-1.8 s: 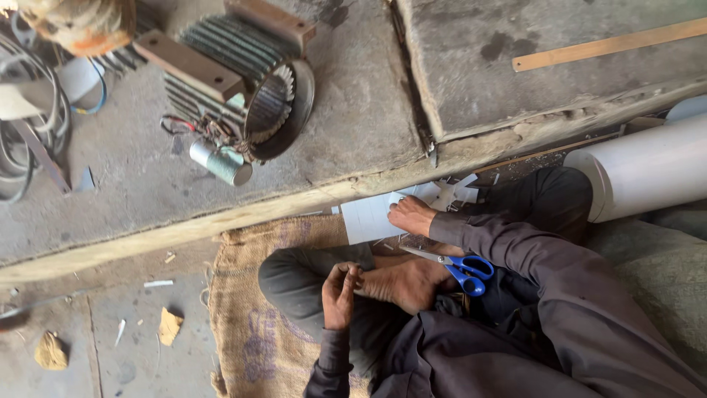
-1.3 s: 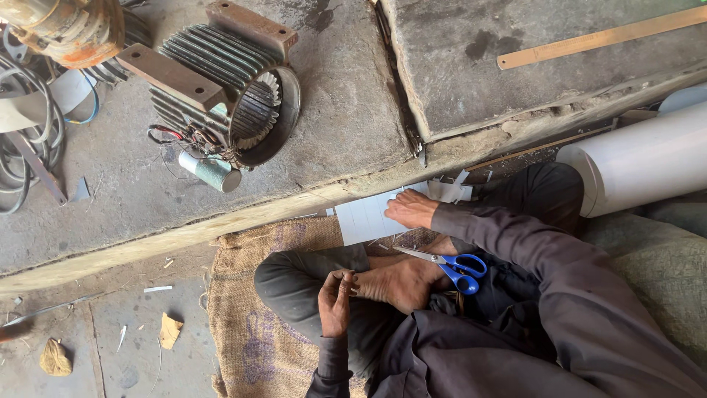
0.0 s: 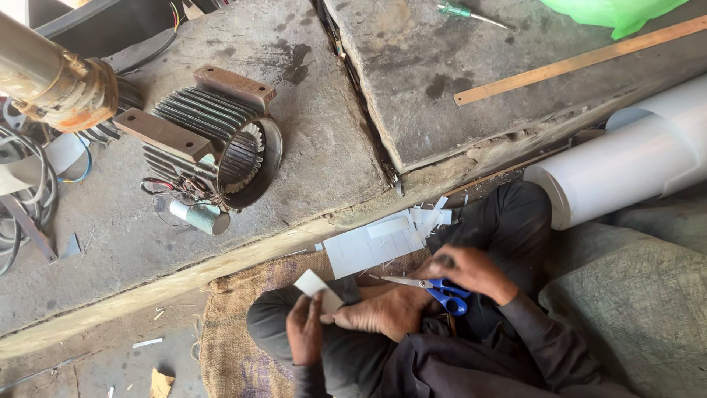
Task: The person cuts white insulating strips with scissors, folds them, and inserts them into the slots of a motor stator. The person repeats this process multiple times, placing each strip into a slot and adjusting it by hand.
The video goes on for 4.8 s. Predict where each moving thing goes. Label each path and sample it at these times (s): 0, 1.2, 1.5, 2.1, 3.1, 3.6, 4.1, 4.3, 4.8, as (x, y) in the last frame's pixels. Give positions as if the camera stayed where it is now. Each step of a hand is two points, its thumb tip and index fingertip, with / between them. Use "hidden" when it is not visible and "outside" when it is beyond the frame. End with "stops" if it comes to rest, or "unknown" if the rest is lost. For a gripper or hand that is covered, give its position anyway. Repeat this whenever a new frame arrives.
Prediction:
blue-handled scissors: (433, 287) (408, 280) (408, 265) (390, 257) (387, 248) stops
white insulating strip: (318, 291) (319, 256) (340, 215) (352, 192) stops
left hand: (318, 294)/(325, 292) (331, 272)/(335, 265) (346, 242)/(345, 234) (357, 220)/(365, 224) stops
right hand: (428, 267)/(431, 258) (420, 313)/(405, 285) (420, 302)/(403, 274) (399, 283)/(378, 254) (392, 273)/(379, 251) (392, 273)/(381, 250) (390, 273)/(379, 250) stops

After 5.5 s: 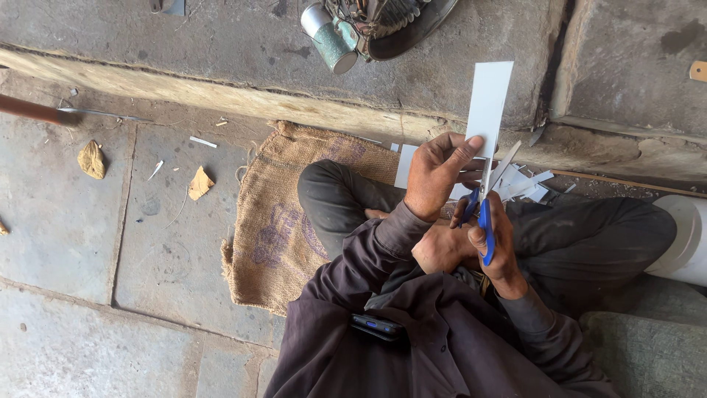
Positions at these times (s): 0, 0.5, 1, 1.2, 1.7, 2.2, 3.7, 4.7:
blue-handled scissors: (484, 199) (478, 214) (491, 191) (492, 191) (493, 192) (490, 188) (490, 193) (491, 197)
white insulating strip: (488, 108) (486, 104) (497, 112) (498, 112) (502, 112) (498, 108) (501, 108) (493, 117)
left hand: (473, 141)/(477, 148) (472, 140)/(476, 144) (480, 145)/(483, 153) (481, 145)/(483, 152) (484, 147)/(484, 154) (482, 143)/(482, 149) (484, 146)/(483, 151) (487, 133)/(485, 138)
right hand: (475, 229)/(466, 192) (468, 237)/(465, 203) (476, 218)/(478, 186) (477, 219)/(479, 186) (476, 217)/(480, 186) (473, 213)/(478, 184) (471, 214)/(477, 188) (480, 226)/(478, 188)

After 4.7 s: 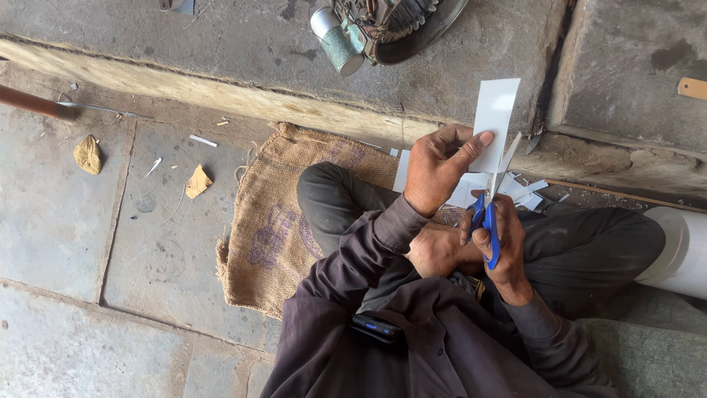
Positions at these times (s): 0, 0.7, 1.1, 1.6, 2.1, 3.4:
white insulating strip: (493, 125) (503, 136) (504, 136) (501, 136) (493, 142) (499, 149)
left hand: (486, 140)/(484, 145) (493, 152)/(490, 155) (493, 154)/(491, 154) (493, 152)/(490, 153) (495, 135)/(491, 144) (500, 145)/(492, 156)

